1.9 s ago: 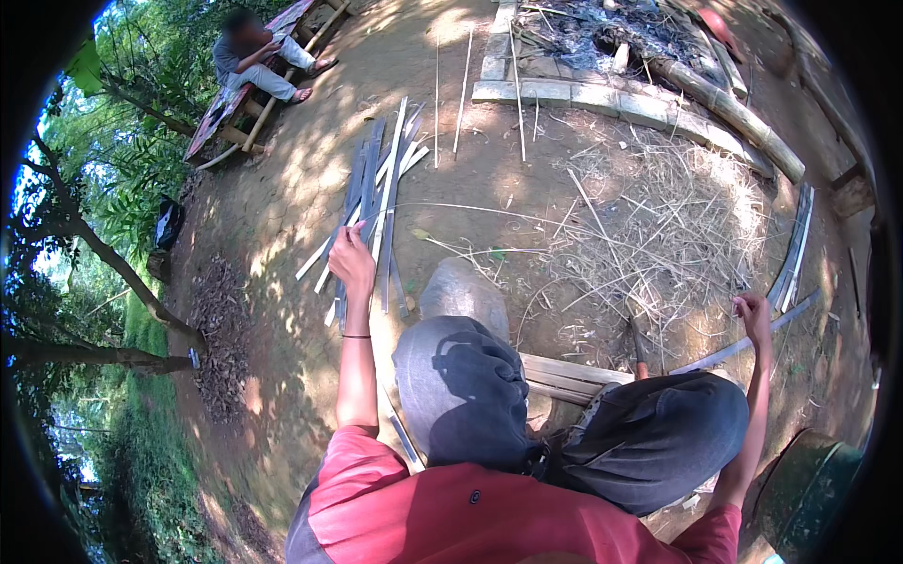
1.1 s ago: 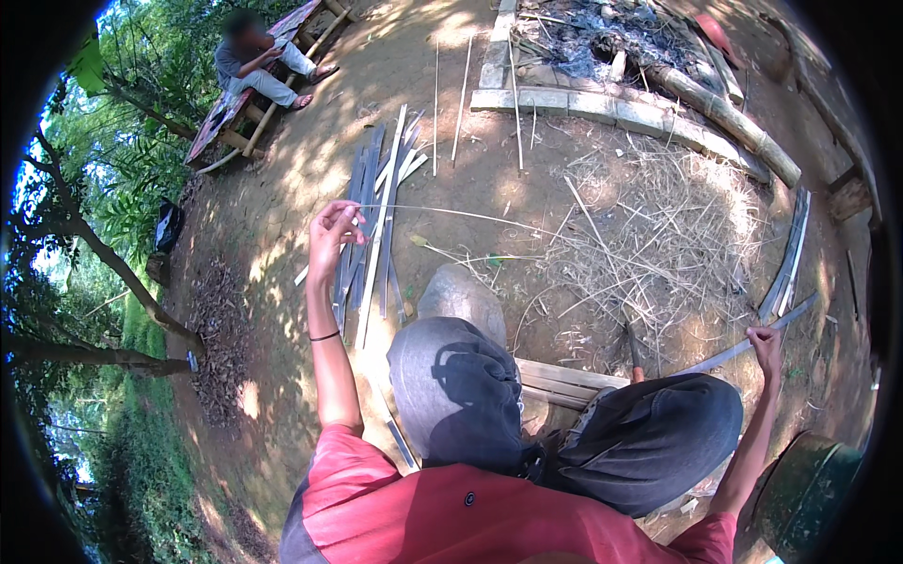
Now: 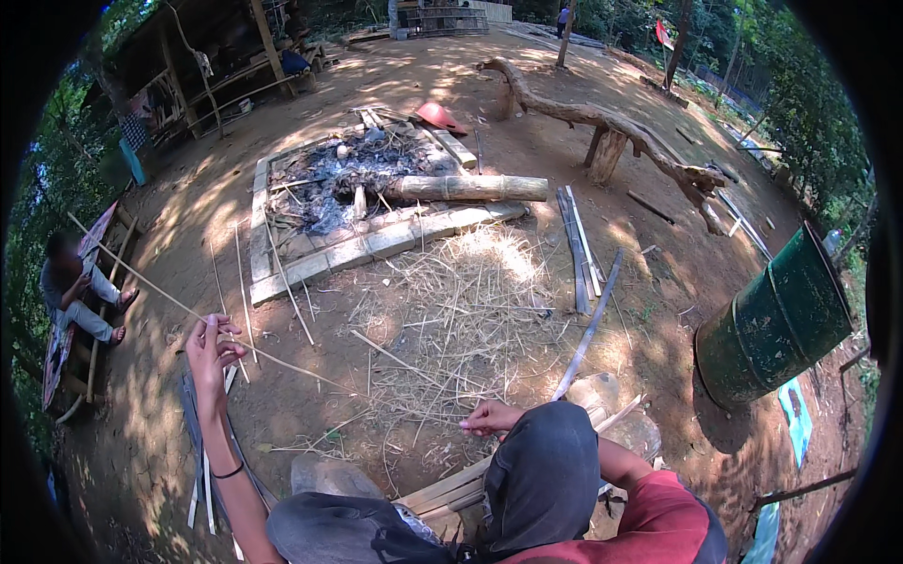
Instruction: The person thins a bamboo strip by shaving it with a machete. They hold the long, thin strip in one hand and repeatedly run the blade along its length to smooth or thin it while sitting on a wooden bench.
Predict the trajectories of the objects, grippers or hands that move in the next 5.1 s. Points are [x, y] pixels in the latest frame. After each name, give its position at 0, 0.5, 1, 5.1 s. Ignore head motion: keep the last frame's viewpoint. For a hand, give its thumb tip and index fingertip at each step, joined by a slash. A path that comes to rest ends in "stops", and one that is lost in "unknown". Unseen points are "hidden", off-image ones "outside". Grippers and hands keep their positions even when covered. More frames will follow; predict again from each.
long thin bamboo strip: [247, 347] [225, 192] [416, 258] [397, 334]
left hand: [209, 314]/[226, 320] [230, 203]/[257, 223] [378, 333]/[377, 336] unknown
right hand: [463, 427]/[466, 436] [392, 312]/[379, 300] [381, 315]/[379, 319] [406, 308]/[407, 316]

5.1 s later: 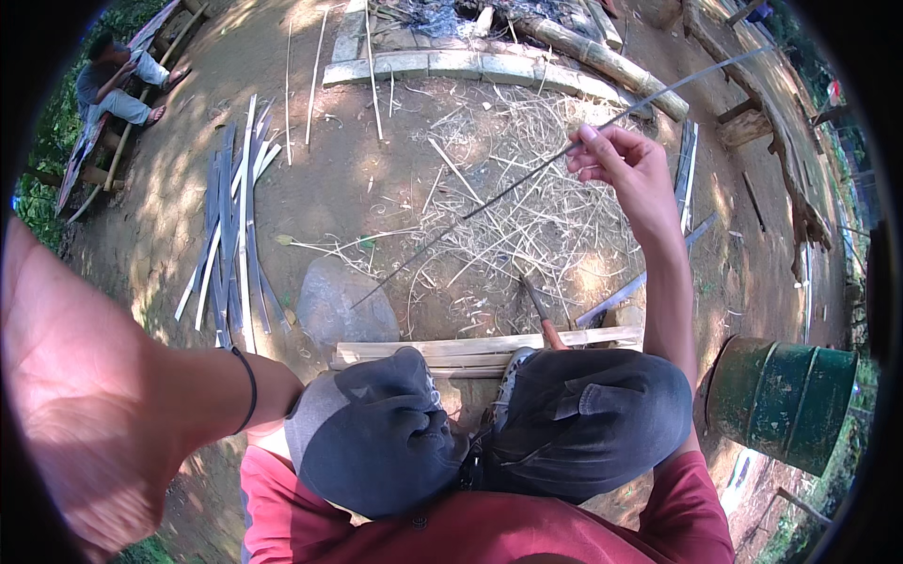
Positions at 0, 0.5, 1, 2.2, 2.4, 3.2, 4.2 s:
long thin bamboo strip: [550, 161] [562, 169] [458, 175] [478, 212] [492, 205] [512, 218] [517, 224]
machete with reddish wooden handle: [539, 309] [539, 309] [543, 305] [504, 246] [460, 252] [515, 228] [466, 264]
right hand: [583, 136]/[570, 146] [565, 163]/[547, 158] [543, 301]/[553, 293] [503, 294]/[491, 282] [479, 293]/[473, 291] [523, 263]/[523, 270] [483, 307]/[481, 303]

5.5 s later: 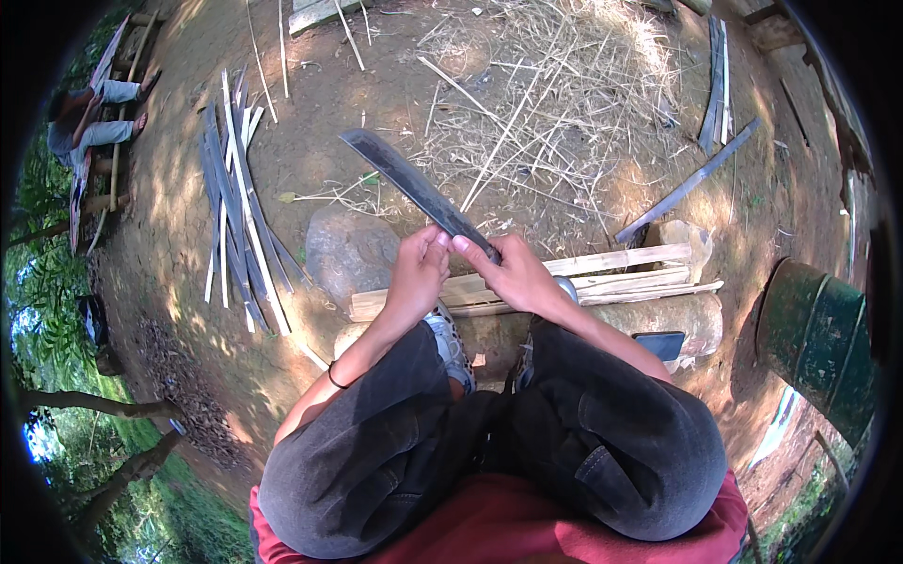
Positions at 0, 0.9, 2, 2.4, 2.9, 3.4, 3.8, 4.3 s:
long thin bamboo strip: [511, 124] [500, 124] [521, 131] [535, 115] [565, 129] [507, 102] [493, 102] [481, 45]
machete with reddish wooden handle: [432, 204] [417, 230] [555, 151] [482, 168] [541, 126] [434, 173] [418, 195] [426, 167]
left hand: [444, 234]/[453, 252] [436, 250]/[441, 258] [447, 234]/[455, 255] [458, 220]/[469, 235] [478, 238]/[489, 247] [447, 210]/[454, 236] [439, 210]/[443, 224] [429, 178]/[437, 197]
right hand: [459, 245]/[490, 276] [458, 267]/[483, 255] [558, 192]/[571, 171] [490, 215]/[493, 192] [523, 166]/[542, 137] [494, 235]/[477, 183] [499, 224]/[453, 185] [488, 197]/[505, 152]

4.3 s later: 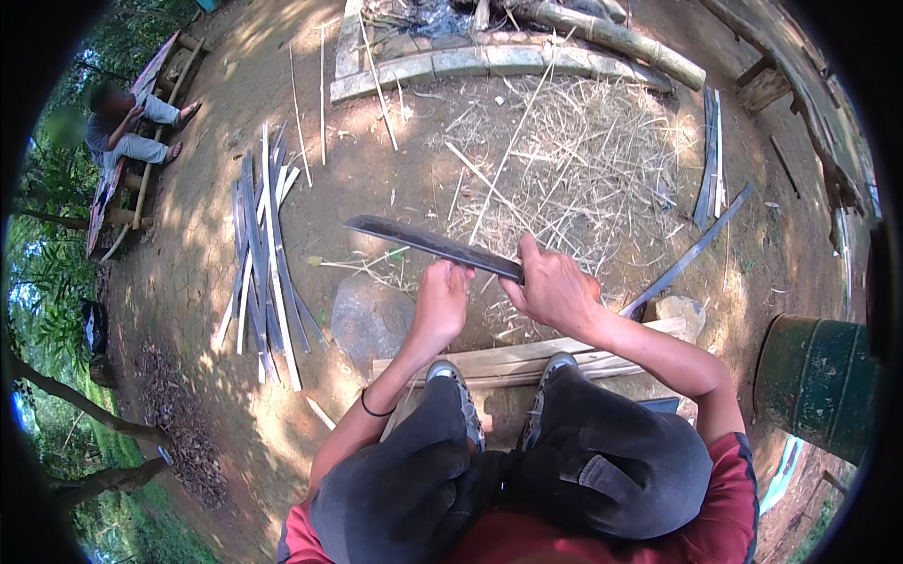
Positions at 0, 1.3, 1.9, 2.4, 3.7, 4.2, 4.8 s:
long thin bamboo strip: [508, 149] [403, 189] [413, 222] [418, 223] [424, 244] [414, 252] [416, 268]
machete with reddish wooden handle: [459, 252] [399, 224] [398, 191] [387, 250] [461, 80] [390, 287] [408, 230]
left hand: [460, 262]/[465, 278] [395, 234]/[411, 249] [409, 255]/[424, 277] [415, 269]/[431, 290] [419, 290]/[441, 318] [414, 307]/[414, 327] [406, 300]/[408, 342]
right hand: [508, 280]/[523, 243] [445, 273]/[527, 283] [451, 242]/[527, 271] [432, 263]/[518, 277] [509, 159]/[562, 234] [430, 333]/[520, 324] [459, 278]/[539, 305]

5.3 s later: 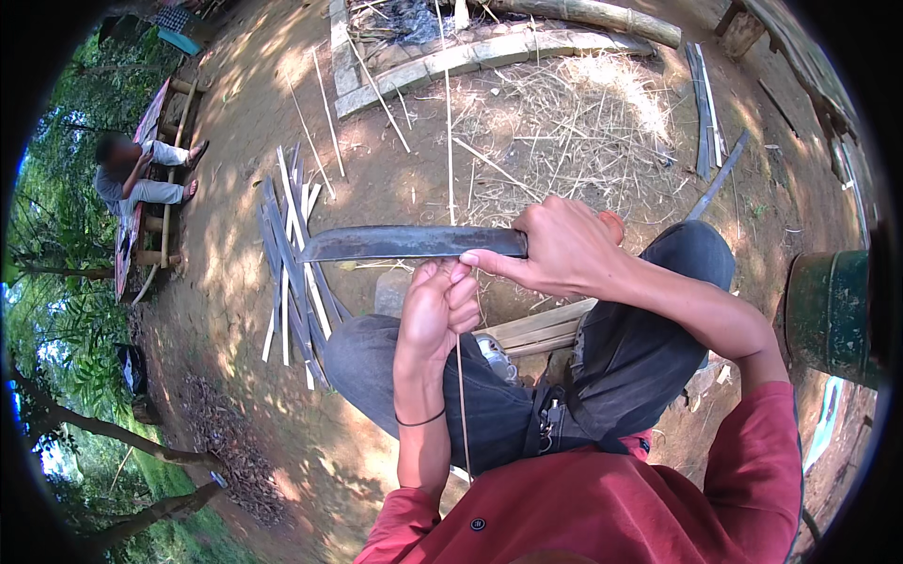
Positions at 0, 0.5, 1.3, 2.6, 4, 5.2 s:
long thin bamboo strip: [453, 214] [454, 216] [469, 227] [498, 170] [504, 259] [478, 240]
machete with reddish wooden handle: [444, 243] [455, 193] [533, 42] [468, 194] [537, 97] [463, 190]
left hand: [452, 255]/[454, 276] [451, 256]/[457, 291] [466, 272]/[470, 308] [491, 196]/[502, 222] [491, 297]/[504, 319] [480, 266]/[496, 282]
right hand: [477, 260]/[554, 255] [489, 207]/[558, 232] [511, 119]/[522, 135] [515, 224]/[566, 241] [516, 165]/[534, 188] [502, 229]/[551, 245]

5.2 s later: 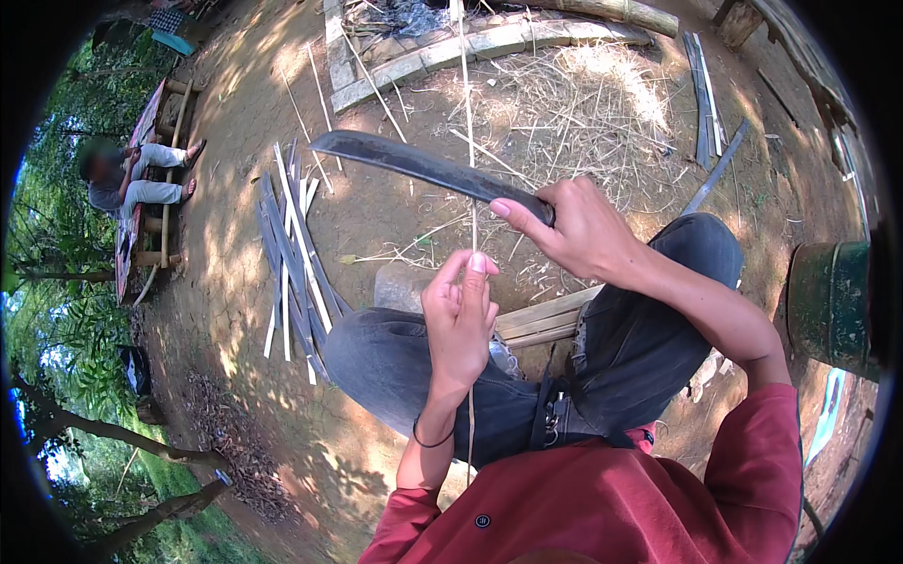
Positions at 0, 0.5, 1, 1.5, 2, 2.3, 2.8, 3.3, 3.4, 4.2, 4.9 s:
long thin bamboo strip: [474, 228] [472, 237] [478, 254] [478, 227] [473, 214] [460, 224] [464, 228] [468, 231] [465, 232] [477, 253] [465, 265]
machete with reddish wooden handle: [459, 179] [459, 169] [502, 70] [472, 114] [507, 129] [504, 111] [514, 101] [534, 90] [507, 111] [446, 153] [487, 49]
left hand: [477, 256]/[492, 272] [472, 267]/[487, 287] [473, 292]/[489, 310] [483, 265]/[505, 284] [469, 242]/[500, 264] [459, 246]/[492, 257] [464, 250]/[499, 254] [468, 252]/[499, 248] [466, 249]/[496, 245] [471, 264]/[493, 282] [464, 280]/[486, 297]
right hand: [498, 217]/[549, 234] [497, 205]/[556, 226] [511, 138]/[534, 135] [511, 163]/[520, 142] [531, 143]/[532, 146] [535, 152]/[525, 146] [552, 147]/[534, 102] [566, 148]/[548, 89] [557, 167]/[529, 108] [536, 190]/[482, 155] [556, 95]/[514, 61]

